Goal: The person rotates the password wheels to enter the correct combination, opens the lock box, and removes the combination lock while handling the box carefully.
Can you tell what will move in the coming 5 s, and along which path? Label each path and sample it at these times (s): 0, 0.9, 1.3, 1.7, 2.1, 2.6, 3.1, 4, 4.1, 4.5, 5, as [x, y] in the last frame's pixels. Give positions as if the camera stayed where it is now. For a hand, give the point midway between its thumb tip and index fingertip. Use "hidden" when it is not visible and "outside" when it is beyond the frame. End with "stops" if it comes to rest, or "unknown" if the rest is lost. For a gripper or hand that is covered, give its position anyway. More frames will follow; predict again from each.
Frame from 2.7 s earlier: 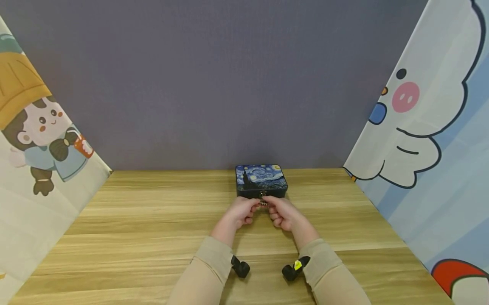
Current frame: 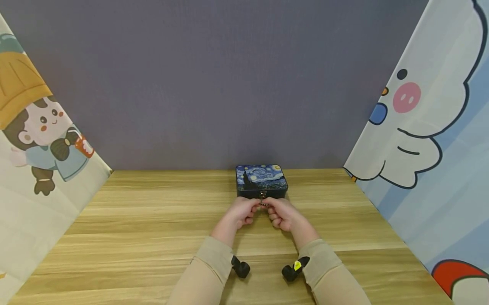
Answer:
right hand: [264, 206] [264, 206] [267, 201] [271, 199] [271, 199] [269, 202] [267, 205] stops

